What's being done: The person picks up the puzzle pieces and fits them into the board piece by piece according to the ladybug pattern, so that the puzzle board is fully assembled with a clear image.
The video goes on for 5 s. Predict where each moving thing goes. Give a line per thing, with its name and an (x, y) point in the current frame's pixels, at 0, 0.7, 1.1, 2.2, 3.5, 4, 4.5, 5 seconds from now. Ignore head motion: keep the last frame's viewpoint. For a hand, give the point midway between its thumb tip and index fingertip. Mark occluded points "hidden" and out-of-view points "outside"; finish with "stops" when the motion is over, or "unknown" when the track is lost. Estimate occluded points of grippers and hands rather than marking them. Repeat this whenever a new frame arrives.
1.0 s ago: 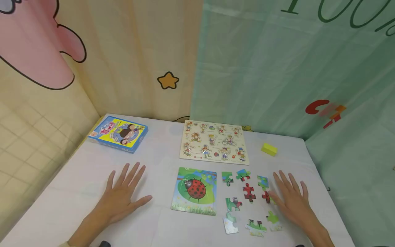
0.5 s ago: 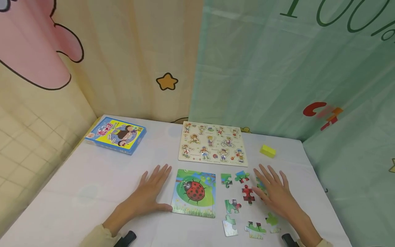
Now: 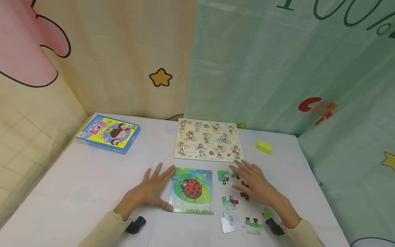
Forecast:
green puzzle piece with ladybug head: (223, 177) (223, 177) (223, 177) (188, 178) (183, 173) stops
right hand: (230, 178) (222, 181) (220, 181) (189, 180) (180, 181) (186, 178) (217, 171) (233, 176)

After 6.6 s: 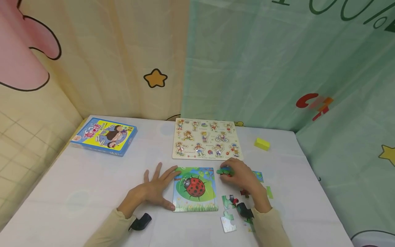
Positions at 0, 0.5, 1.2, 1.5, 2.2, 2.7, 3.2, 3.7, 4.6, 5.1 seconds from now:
green and blue edge puzzle piece: (225, 171) (208, 172) (195, 174) stops
right hand: (220, 174) (202, 177) (189, 180) (187, 180) (187, 180) (189, 180) (197, 176) (226, 173) (255, 178) (254, 179)

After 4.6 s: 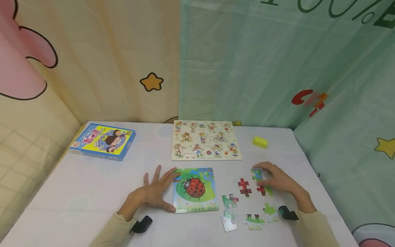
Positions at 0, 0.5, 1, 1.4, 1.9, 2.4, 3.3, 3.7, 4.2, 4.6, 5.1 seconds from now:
blue and green corner puzzle piece: (257, 174) (257, 175) (254, 173) (241, 172) (219, 174) (208, 173) stops
right hand: (254, 176) (253, 178) (249, 176) (236, 175) (216, 179) (204, 178) (202, 180) stops

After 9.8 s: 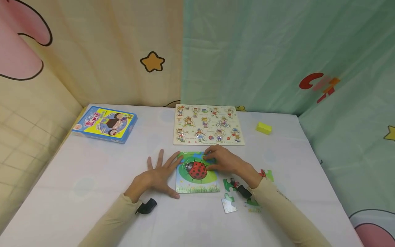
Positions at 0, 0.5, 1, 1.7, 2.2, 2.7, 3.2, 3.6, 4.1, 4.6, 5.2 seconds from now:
green puzzle piece with red tab: (230, 184) (230, 184) (230, 184) (230, 184) (230, 184) (231, 185) (230, 185) (231, 181) (217, 174) (198, 168) (188, 169)
right hand: (204, 166) (203, 165) (203, 165) (206, 160) (222, 177) (232, 188) (231, 189) (231, 185) (217, 178) (198, 172) (186, 171)

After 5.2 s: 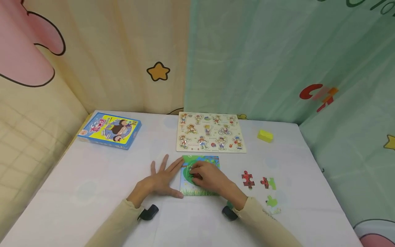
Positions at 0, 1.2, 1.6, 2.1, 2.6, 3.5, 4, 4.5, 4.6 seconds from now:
red black-spotted puzzle piece: (248, 180) (248, 180) (248, 180) (248, 180) (249, 179) (247, 179) (221, 173) (203, 173) (202, 172)
right hand: (189, 178) (190, 177) (209, 176) (242, 182) (248, 183) (241, 183) (216, 178) (199, 179) (199, 178)

